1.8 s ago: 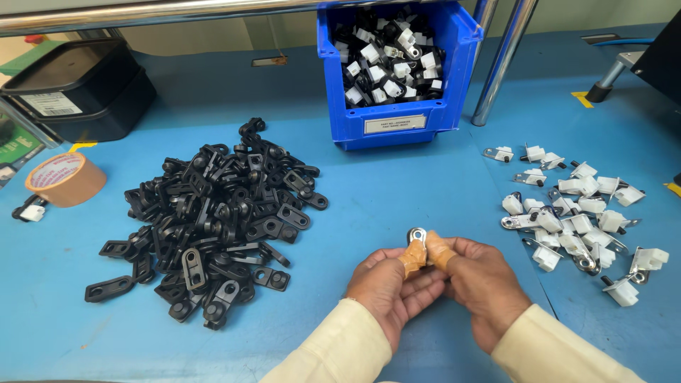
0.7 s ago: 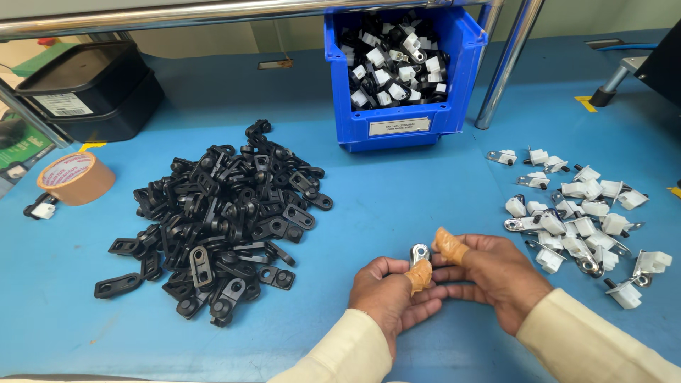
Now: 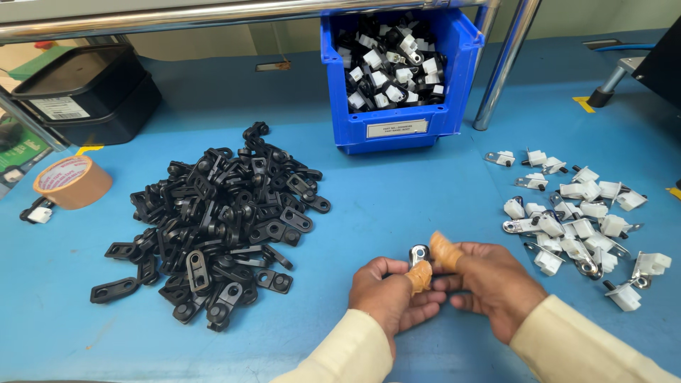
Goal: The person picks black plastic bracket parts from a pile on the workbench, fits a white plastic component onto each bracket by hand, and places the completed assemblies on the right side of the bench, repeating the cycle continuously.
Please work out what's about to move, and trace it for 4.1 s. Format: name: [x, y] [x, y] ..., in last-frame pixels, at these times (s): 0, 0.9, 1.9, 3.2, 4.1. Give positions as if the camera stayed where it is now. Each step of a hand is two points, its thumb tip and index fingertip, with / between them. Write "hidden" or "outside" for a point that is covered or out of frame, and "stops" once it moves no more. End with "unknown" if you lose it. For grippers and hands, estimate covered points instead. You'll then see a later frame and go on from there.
black and white assembly with metal tab: [419, 257] [435, 267] [435, 269] hidden hidden
left hand: [414, 280]/[414, 268] [442, 278]/[427, 277] [434, 276]/[424, 275] [383, 293]/[381, 282] [278, 305]/[281, 266]
right hand: [443, 243]/[437, 260] [448, 251]/[438, 255] [454, 278]/[438, 257] [450, 194]/[445, 187] [504, 163]/[509, 151]

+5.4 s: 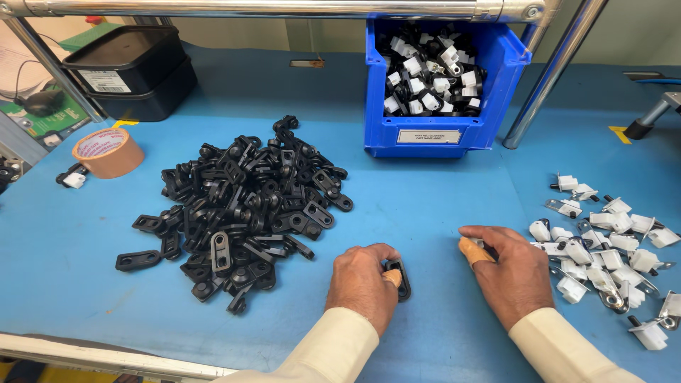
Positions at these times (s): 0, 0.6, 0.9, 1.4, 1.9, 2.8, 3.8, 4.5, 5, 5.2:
black plastic bracket: [400, 281] [415, 282] [438, 288] [426, 288] [418, 286] [413, 276] [417, 284] [417, 297] stops
white plastic component with metal tab: [476, 243] [462, 240] [442, 267] [431, 272] [427, 276] [421, 265] [420, 266] [414, 276] [421, 279] [421, 283]
left hand: [382, 282]/[395, 262] [402, 279]/[392, 274] [419, 282]/[414, 277] [409, 290]/[411, 292] [404, 278]/[407, 286] [398, 290]/[400, 284] [389, 262]/[395, 253] [389, 291]/[393, 281] [400, 300]/[393, 289] [400, 299]/[393, 297]
right hand: [464, 250]/[467, 227] [462, 253]/[471, 227] [442, 279]/[442, 256] [431, 286]/[431, 257] [435, 290]/[429, 261] [431, 276]/[416, 254] [416, 270]/[413, 258] [424, 282]/[410, 264] [422, 287]/[416, 265] [420, 292]/[421, 271]

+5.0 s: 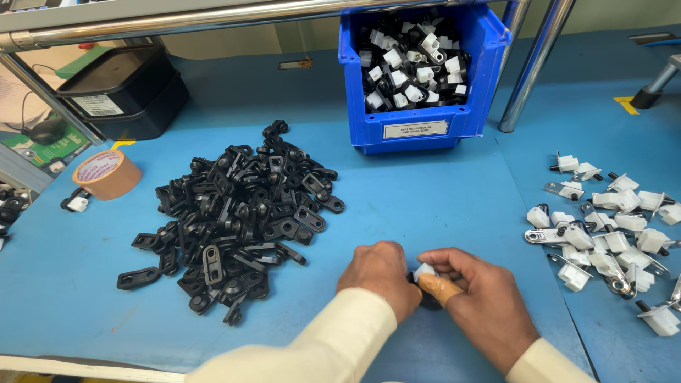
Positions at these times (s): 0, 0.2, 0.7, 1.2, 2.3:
black plastic bracket: [426, 295] [424, 295] [422, 297] [422, 295] [410, 283]
left hand: [406, 295]/[399, 285] [406, 294]/[400, 292] [399, 285]/[401, 286] [400, 277]/[400, 277] [392, 279]/[403, 286]
right hand: [429, 280]/[422, 258] [427, 285]/[428, 264] [427, 288]/[421, 266] [426, 281]/[413, 255] [420, 273]/[410, 250]

